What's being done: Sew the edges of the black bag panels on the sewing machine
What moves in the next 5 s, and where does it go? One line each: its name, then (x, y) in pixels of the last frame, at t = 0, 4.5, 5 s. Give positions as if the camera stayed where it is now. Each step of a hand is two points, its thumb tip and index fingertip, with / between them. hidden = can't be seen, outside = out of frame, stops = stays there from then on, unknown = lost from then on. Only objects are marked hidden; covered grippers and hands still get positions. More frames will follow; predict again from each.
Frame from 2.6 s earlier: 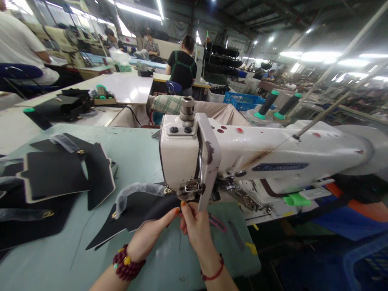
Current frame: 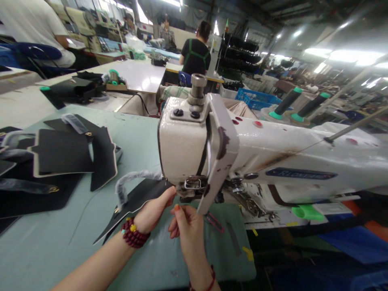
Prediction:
black bag panel with plastic-wrapped handle: (142, 198) (163, 250) (163, 242)
right hand: (178, 204)/(171, 215) (179, 231)/(178, 246) (182, 227)/(183, 247)

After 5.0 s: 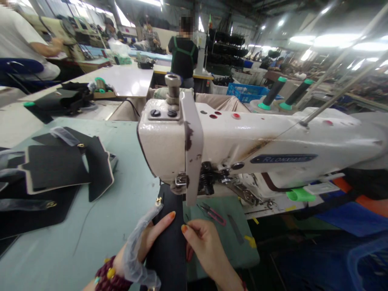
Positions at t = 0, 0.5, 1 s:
black bag panel with plastic-wrapped handle: (167, 241) (168, 232) (170, 224)
left hand: (162, 237)/(169, 214) (166, 228)/(171, 200) (168, 208)/(174, 186)
right hand: (182, 224)/(185, 243) (181, 209)/(185, 227) (182, 196)/(181, 207)

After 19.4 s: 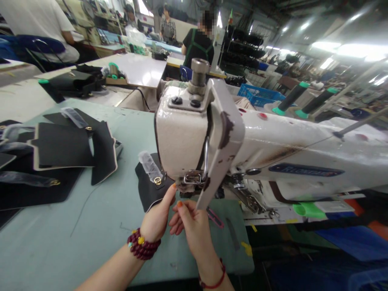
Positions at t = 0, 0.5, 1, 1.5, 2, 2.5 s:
black bag panel with plastic-wrapped handle: (152, 184) (146, 195) (147, 197) (141, 206) (140, 205) (141, 199)
right hand: (179, 201)/(173, 211) (185, 202)/(182, 214) (188, 197)/(182, 208) (180, 194)/(175, 203) (182, 190)/(179, 198) (183, 194)/(178, 205)

